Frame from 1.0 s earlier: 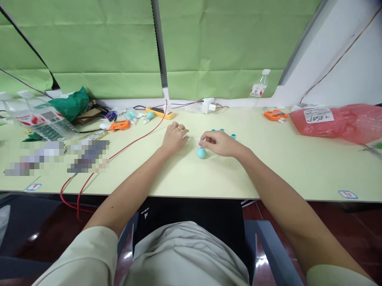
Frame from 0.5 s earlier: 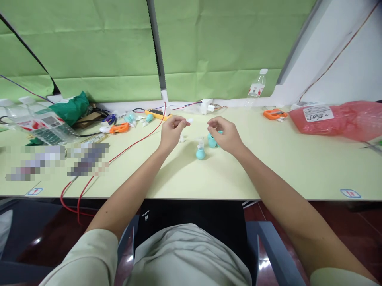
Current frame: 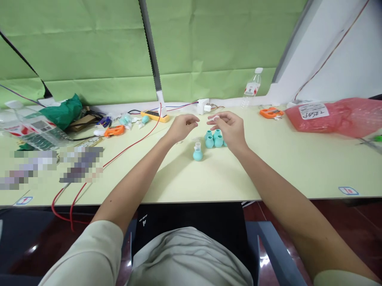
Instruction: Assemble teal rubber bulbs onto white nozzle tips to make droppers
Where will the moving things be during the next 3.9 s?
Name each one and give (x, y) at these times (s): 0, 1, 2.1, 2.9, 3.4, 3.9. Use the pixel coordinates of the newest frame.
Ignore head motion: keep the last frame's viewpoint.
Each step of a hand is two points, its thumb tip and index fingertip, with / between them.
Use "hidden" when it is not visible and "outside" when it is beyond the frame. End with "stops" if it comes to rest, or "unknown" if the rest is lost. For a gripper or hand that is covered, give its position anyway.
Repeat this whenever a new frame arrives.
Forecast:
white nozzle tip: (214, 118) (210, 121) (198, 135) stops
left hand: (199, 125)/(201, 124) (200, 122)/(201, 125) (197, 136)/(196, 137) stops
right hand: (212, 116)/(213, 118) (206, 124)/(205, 118) (199, 137)/(196, 136) (201, 137)/(197, 134) stops

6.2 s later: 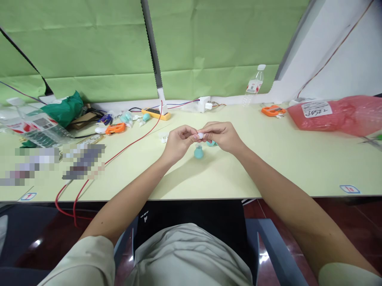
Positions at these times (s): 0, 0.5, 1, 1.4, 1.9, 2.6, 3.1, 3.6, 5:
teal rubber bulb: (199, 153) (199, 153) (199, 153) (199, 152) (199, 153) (200, 153) (199, 153) (198, 152) (188, 139)
left hand: (203, 135)/(197, 136) (203, 134)/(199, 135) (192, 132)/(194, 132) (203, 152)/(202, 146) (204, 150)/(205, 149) (203, 151)/(204, 152) (202, 150)/(202, 153) (204, 147)/(204, 148) (198, 138)/(199, 139)
right hand: (202, 137)/(199, 134) (204, 134)/(200, 133) (202, 130)/(202, 128) (202, 137)/(201, 140) (207, 136)/(201, 140) (206, 138)/(201, 142) (204, 138)/(201, 143) (201, 137)/(199, 139) (205, 134)/(203, 140)

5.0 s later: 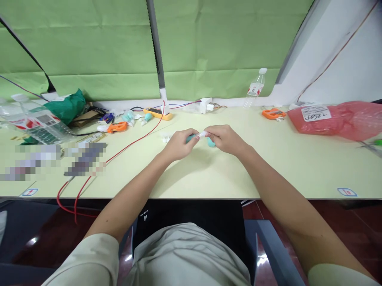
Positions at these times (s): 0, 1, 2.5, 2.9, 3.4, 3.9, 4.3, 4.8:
teal rubber bulb: (190, 139) (191, 143) (208, 127) (211, 113) (201, 124) stops
white nozzle tip: (204, 134) (204, 144) (221, 116) (221, 96) (203, 111) stops
left hand: (199, 139)/(200, 140) (203, 146)/(201, 144) (183, 132)/(182, 129) (173, 124)/(173, 121) (163, 126)/(165, 123) (169, 127)/(172, 126) (174, 132)/(178, 130) (179, 137)/(184, 134)
right hand: (207, 135)/(204, 140) (202, 143)/(211, 149) (206, 126)/(211, 125) (208, 113)/(211, 111) (200, 129)/(202, 123) (201, 130)/(203, 124) (204, 122)/(208, 114) (213, 142)/(210, 138)

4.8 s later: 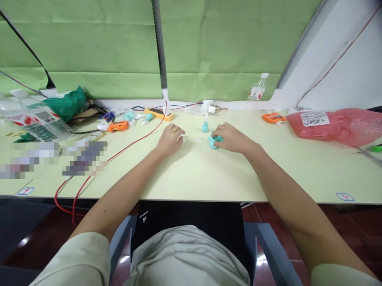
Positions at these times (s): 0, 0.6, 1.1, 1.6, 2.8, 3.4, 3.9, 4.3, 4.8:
teal rubber bulb: (213, 143) (201, 158) (199, 160) stops
translucent plastic connector: hidden hidden hidden hidden hidden (207, 128) (218, 126) (217, 127) (212, 131)
left hand: (181, 138)/(186, 135) (174, 137)/(183, 134) (182, 139)/(185, 135) (188, 143)/(187, 138) (187, 136)/(187, 131) (212, 124)/(205, 129) (201, 139)/(204, 140) (203, 140)/(204, 143) (200, 130)/(199, 130)
right hand: (215, 144)/(212, 140) (205, 155)/(199, 151) (211, 137)/(208, 139) (215, 135)/(211, 137) (213, 136)/(209, 139) (211, 134)/(209, 126) (217, 129)/(216, 126) (216, 131)/(213, 127) (211, 133)/(213, 128)

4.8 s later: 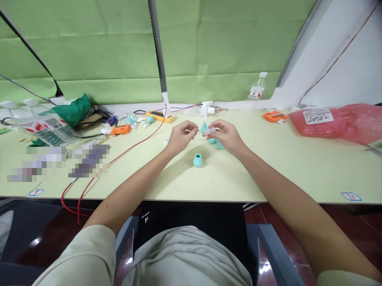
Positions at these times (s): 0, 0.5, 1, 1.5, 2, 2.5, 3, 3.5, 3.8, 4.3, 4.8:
left hand: (197, 131)/(197, 131) (202, 138)/(204, 138) (205, 139)/(204, 137) stops
right hand: (208, 134)/(210, 129) (203, 139)/(204, 133) (202, 139)/(204, 134) (203, 139)/(204, 134) (203, 138)/(205, 133) (203, 138)/(205, 133) (202, 138)/(205, 133) (202, 137)/(204, 133) (203, 138)/(204, 134) (204, 138)/(207, 134) (204, 136)/(209, 132)

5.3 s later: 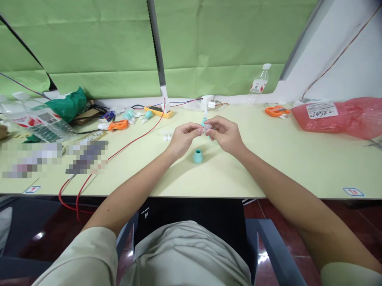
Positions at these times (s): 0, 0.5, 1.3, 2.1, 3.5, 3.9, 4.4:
translucent plastic connector: (205, 130) (205, 132) (207, 130) (206, 130) (206, 130) (206, 128) (213, 123)

